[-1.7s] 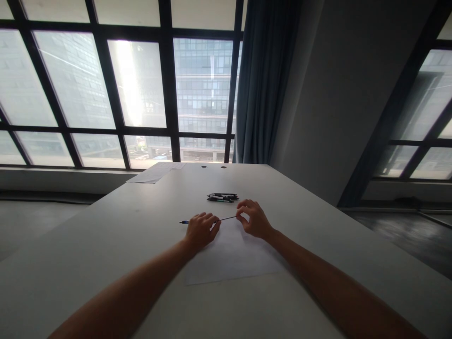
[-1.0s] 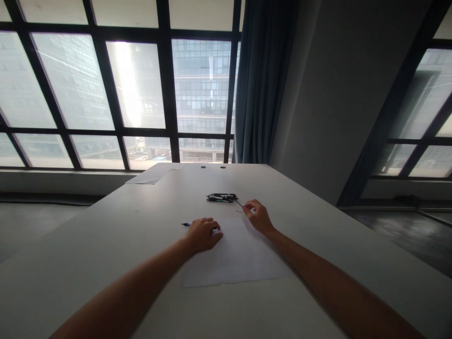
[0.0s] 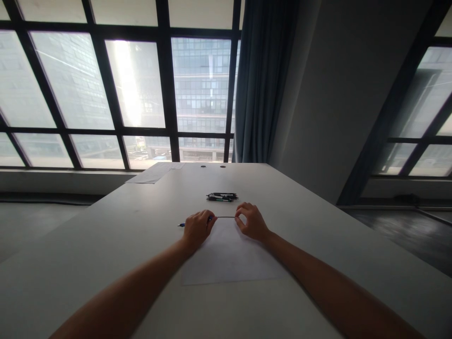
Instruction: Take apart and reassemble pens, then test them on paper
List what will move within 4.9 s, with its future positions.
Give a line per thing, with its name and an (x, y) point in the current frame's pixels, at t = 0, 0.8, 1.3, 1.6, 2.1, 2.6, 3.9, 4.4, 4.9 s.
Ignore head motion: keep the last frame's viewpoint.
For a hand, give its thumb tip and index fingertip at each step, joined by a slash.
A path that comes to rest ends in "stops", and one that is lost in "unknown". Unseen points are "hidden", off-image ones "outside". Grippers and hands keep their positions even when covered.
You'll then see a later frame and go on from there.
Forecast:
blue pen with black grip: (196, 222) (196, 218) (205, 219) (216, 219) (220, 214) (218, 212) (218, 216) (202, 209) (203, 212)
left hand: (215, 217)/(212, 218) (211, 221)/(217, 215) (211, 224)/(225, 209) (218, 221)/(222, 212) (214, 215)/(214, 212) (213, 212)/(210, 210) (219, 218)/(220, 215) (201, 209)/(203, 211) (203, 210)/(205, 213)
right hand: (238, 218)/(237, 218) (240, 212)/(239, 214) (224, 222)/(223, 218) (230, 215)/(227, 215) (234, 218)/(232, 216) (235, 214)/(232, 214) (229, 215)/(229, 214) (243, 205)/(242, 203) (245, 206)/(242, 207)

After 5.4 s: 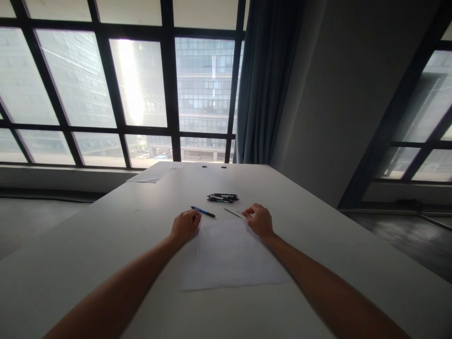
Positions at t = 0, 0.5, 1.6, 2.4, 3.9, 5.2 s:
blue pen with black grip: (203, 212) (203, 212) (204, 212) (209, 218) (206, 214) (215, 219)
left hand: (199, 214)/(200, 219) (198, 211)/(200, 222) (203, 214)/(210, 213) (209, 220)/(212, 218) (205, 215)/(207, 214) (217, 222)/(219, 220)
right hand: (243, 210)/(246, 214) (252, 203)/(251, 214) (242, 215)/(240, 219) (242, 215)/(242, 218) (242, 212)/(240, 215) (236, 217)/(231, 216)

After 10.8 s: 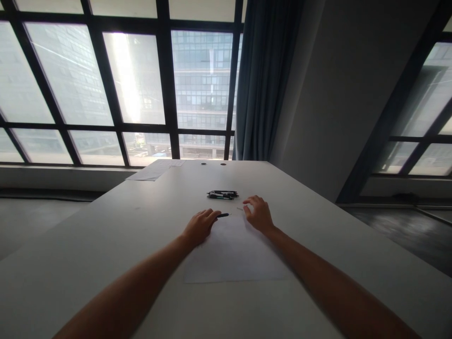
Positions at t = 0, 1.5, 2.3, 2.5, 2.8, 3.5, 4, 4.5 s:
blue pen with black grip: (215, 217) (213, 215) (214, 216) (214, 216) (214, 216) (214, 216) (215, 217) (207, 207)
small pen spring: (240, 209) (230, 208) (229, 209) (229, 209) (229, 210) hidden hidden hidden
left hand: (216, 219)/(221, 214) (214, 216)/(215, 216) (215, 216)/(216, 217) (215, 216)/(216, 216) (215, 217)/(217, 217) (217, 217)/(217, 217) (217, 217)/(217, 217) (208, 207)/(209, 206)
right hand: (245, 207)/(243, 205) (235, 208)/(231, 210) (234, 208)/(230, 210) (234, 209)/(229, 211) (232, 210)/(228, 211) (231, 215)/(229, 213) (230, 215)/(228, 214) (248, 207)/(243, 201)

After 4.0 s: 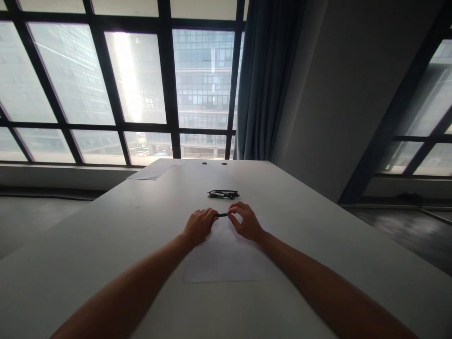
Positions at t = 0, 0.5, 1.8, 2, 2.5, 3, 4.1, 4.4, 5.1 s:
blue pen with black grip: (215, 217) (207, 206) (213, 215) stops
small pen tip cone: hidden (246, 206) (227, 209) stops
left hand: (218, 217)/(218, 217) (209, 206)/(210, 205) (217, 217)/(215, 214) stops
right hand: (231, 214)/(229, 214) (249, 207)/(244, 201) (229, 210)/(226, 208) (229, 210)/(226, 209) (228, 212)/(225, 211) (229, 210)/(226, 212) (228, 211)/(227, 213) (229, 212)/(228, 213) (226, 215)/(225, 212)

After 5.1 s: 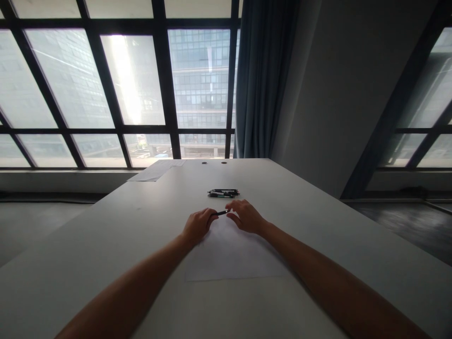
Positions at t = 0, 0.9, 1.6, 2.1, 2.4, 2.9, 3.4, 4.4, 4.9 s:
blue pen with black grip: (215, 215) (218, 213) (222, 215) (225, 216) (227, 217) (243, 213) (241, 210) (248, 197) (244, 213)
right hand: (226, 214)/(225, 211) (231, 208)/(232, 214) (225, 218)/(222, 217) (220, 224)/(225, 215) (220, 219)/(222, 217) (227, 225)/(236, 224) (225, 223)/(234, 219) (237, 192)/(240, 199) (231, 219)/(233, 220)

